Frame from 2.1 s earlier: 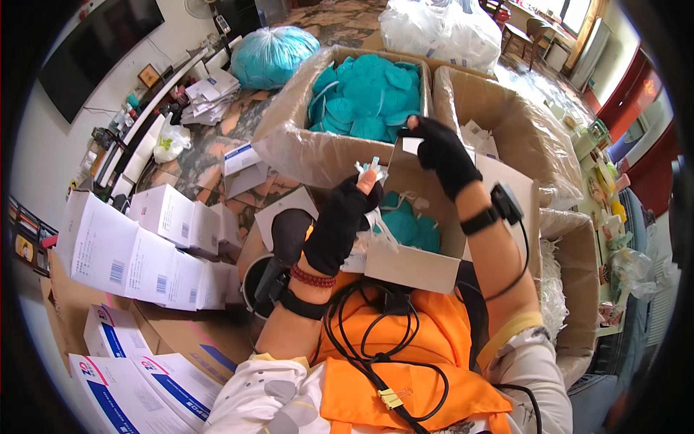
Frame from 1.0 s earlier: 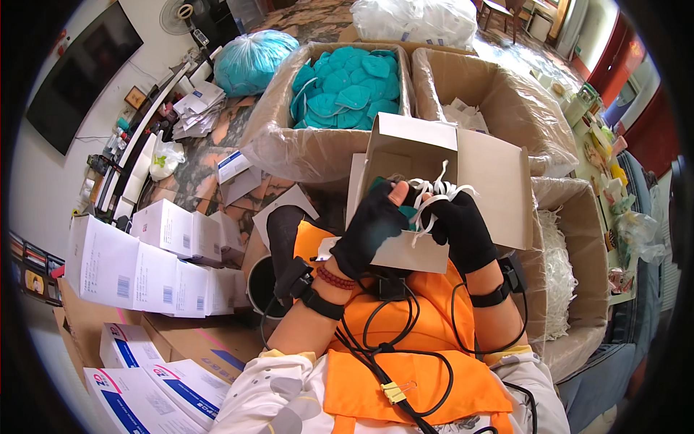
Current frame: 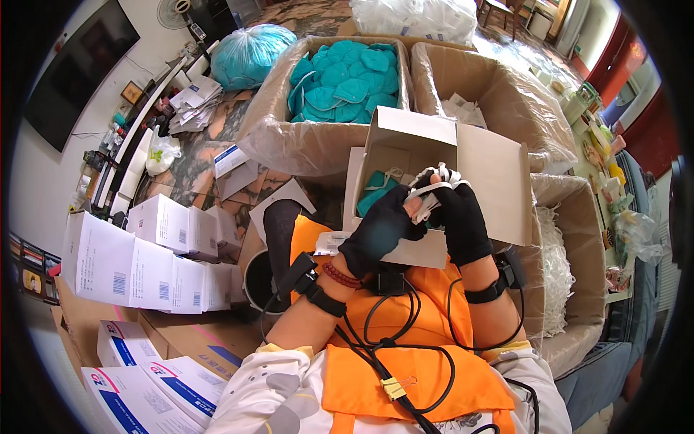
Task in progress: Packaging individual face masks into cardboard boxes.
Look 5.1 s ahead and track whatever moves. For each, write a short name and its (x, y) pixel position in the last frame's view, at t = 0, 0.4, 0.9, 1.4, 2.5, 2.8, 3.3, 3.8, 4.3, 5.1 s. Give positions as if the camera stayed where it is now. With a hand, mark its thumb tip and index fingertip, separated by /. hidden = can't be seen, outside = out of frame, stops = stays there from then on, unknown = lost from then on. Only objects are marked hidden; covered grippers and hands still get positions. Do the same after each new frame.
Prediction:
bundle of white elastic straps: (436, 187) (444, 200) (464, 187) (422, 205) (468, 166) (451, 175) (439, 184) (441, 186) (446, 188) (454, 203)
left hand: (420, 197)/(425, 199) (430, 217)/(428, 228) (433, 221)/(424, 239) (410, 213)/(415, 213) (425, 209)/(428, 228) (422, 200)/(431, 220) (440, 209)/(440, 226) (435, 215)/(444, 217) (433, 207)/(447, 218) (430, 218)/(433, 232)
right hand: (436, 175)/(426, 184) (448, 188)/(442, 197) (492, 152)/(489, 166) (425, 213)/(421, 223) (481, 160)/(466, 161) (456, 175)/(447, 176) (433, 187)/(427, 188) (442, 184)/(435, 196) (441, 185)/(432, 197) (442, 215)/(442, 217)

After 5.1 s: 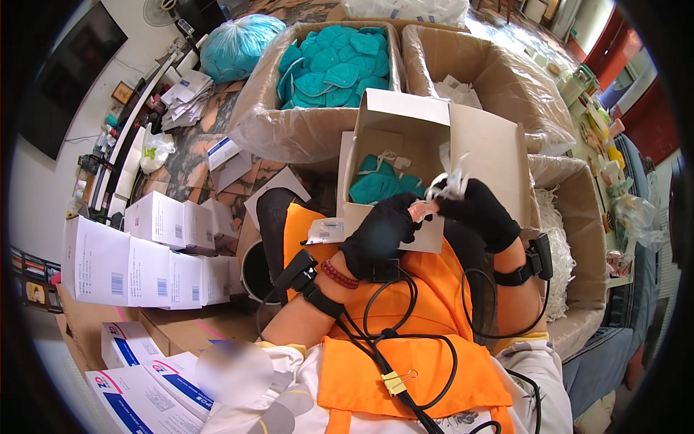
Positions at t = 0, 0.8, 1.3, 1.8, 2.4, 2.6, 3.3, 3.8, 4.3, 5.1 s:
bundle of white elastic straps: (448, 186) (438, 192) (429, 200) (434, 196) (449, 188) (445, 190) (425, 210) (429, 207) (457, 176) (533, 132)
left hand: (423, 201)/(428, 216) (419, 199)/(420, 210) (414, 206)/(418, 212) (415, 213)/(415, 217) (423, 215)/(418, 228) (410, 199)/(409, 219) (406, 197)/(405, 213) (409, 197)/(409, 216) (421, 203)/(423, 224) (423, 223)/(420, 241)
right hand: (436, 198)/(437, 200) (436, 190)/(435, 179) (424, 208)/(421, 201) (426, 203)/(425, 192) (469, 155)/(466, 151) (457, 165)/(450, 156) (419, 221)/(421, 190) (426, 209)/(423, 200) (470, 159)/(462, 163) (525, 132)/(526, 131)

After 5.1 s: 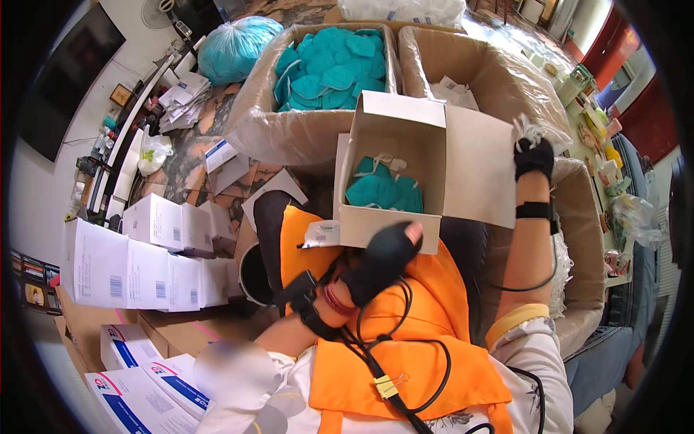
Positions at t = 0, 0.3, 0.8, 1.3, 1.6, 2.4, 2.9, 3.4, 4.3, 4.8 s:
bundle of white elastic straps: (528, 132) (574, 169) (566, 227) hidden hidden hidden hidden hidden hidden hidden
small stack of teal face masks: (383, 193) (383, 193) (383, 193) (383, 193) (383, 193) (391, 193) (397, 146) (369, 159) (384, 155) (382, 128)
bundle of white elastic straps: hidden hidden hidden hidden hidden hidden (376, 167) (385, 200) (376, 193) (377, 188)
left hand: (417, 225)/(414, 243) (375, 182)/(400, 186) (336, 176)/(355, 173) (253, 268)/(251, 270) (257, 261)/(254, 260) (299, 210)/(298, 211) (319, 170)/(313, 164) (361, 142)/(363, 139) (367, 140)/(372, 127) (369, 131)/(383, 119)
right hand: (519, 133)/(521, 132) (593, 153)/(582, 152) (582, 240)/(585, 229) (573, 214)/(576, 219) (511, 155)/(506, 156) (404, 206)/(410, 193) (437, 154)/(433, 142) (439, 171)/(435, 146) (428, 173)/(431, 154) (415, 171)/(415, 131)

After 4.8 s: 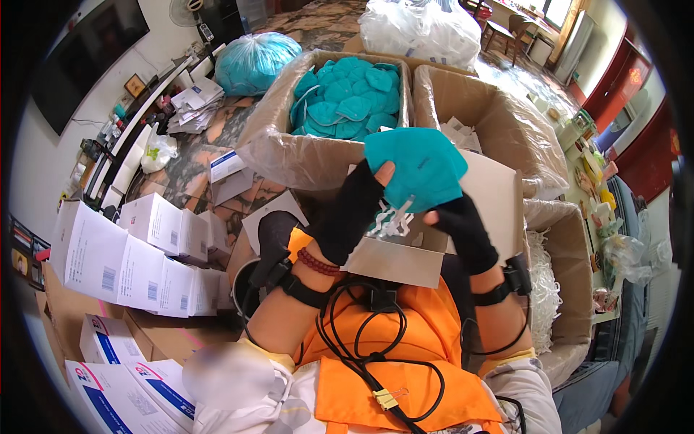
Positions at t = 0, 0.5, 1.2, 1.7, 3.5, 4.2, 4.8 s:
small stack of teal face masks: (416, 168) (433, 176) (429, 178) (435, 179) (438, 212) (395, 177) (445, 189)
bundle of white elastic straps: (393, 220) (417, 232) (410, 239) (406, 228) (395, 257) (411, 227) (405, 252)
left hand: (394, 167)/(404, 156) (418, 214)/(422, 210) (424, 220)/(424, 214) (405, 207)/(407, 206) (400, 214)/(413, 220) (405, 197)/(397, 194) (423, 228)/(422, 230)
right hand: (429, 208)/(431, 170) (460, 181)/(439, 170) (452, 185)/(429, 186) (442, 193)/(432, 192) (421, 224)/(417, 221) (411, 228)/(429, 193) (442, 202)/(440, 199)

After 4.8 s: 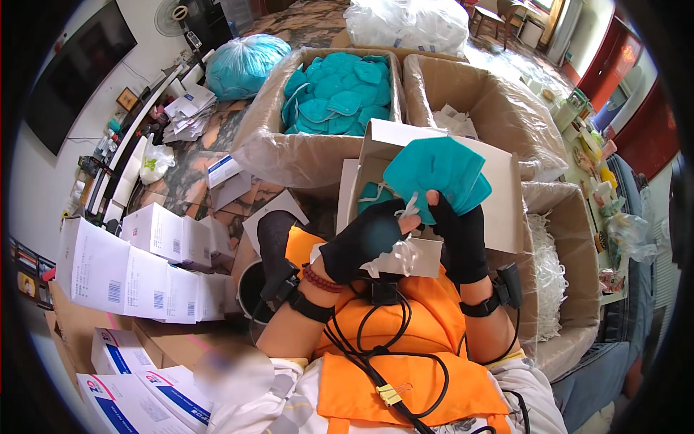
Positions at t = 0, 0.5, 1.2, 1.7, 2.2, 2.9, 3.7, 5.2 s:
small stack of teal face masks: (436, 177) (431, 206) (466, 214) (322, 97) hidden hidden hidden hidden
bundle of white elastic straps: (401, 244) (387, 248) (288, 166) (329, 200) (364, 211) (367, 192) (335, 202) (369, 206)
left hand: (418, 218)/(417, 221) (384, 202)/(395, 221) (267, 157)/(277, 170) (318, 160)/(334, 173) (358, 159)/(370, 185) (351, 148)/(364, 157) (302, 142)/(311, 154) (345, 138)/(353, 151)
right hand: (434, 191)/(433, 187) (406, 225)/(406, 224) (424, 241)/(427, 219) (368, 125)/(366, 130) (378, 215)/(376, 200) (373, 213)/(376, 209) (498, 174)/(493, 163) (371, 206)/(369, 213)

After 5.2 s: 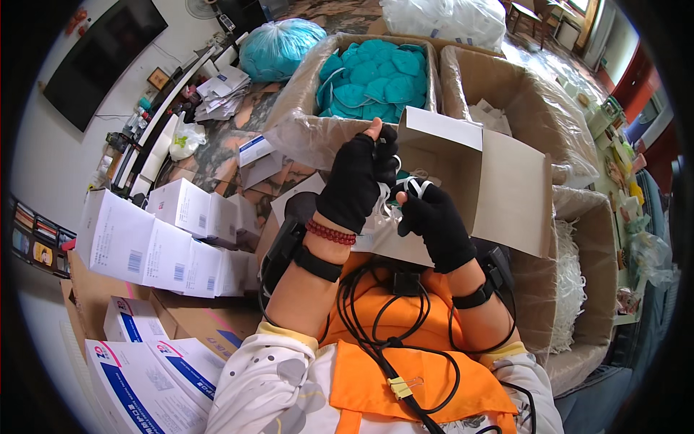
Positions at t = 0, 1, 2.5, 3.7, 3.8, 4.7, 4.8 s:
bundle of white elastic straps: (399, 193) (431, 172) (445, 192) (420, 200) (424, 204) (418, 198) (417, 198)
left hand: (379, 122)/(387, 137) (343, 134)/(352, 141) (453, 187)/(455, 204) (426, 173)/(433, 191) (428, 177)/(433, 192) (412, 164)/(427, 182) (413, 165)/(429, 183)
right hand: (401, 194)/(399, 200) (482, 165)/(473, 169) (457, 152)/(451, 156) (434, 194)/(440, 196) (448, 186)/(447, 192) (444, 208)/(441, 204) (442, 210)/(440, 202)

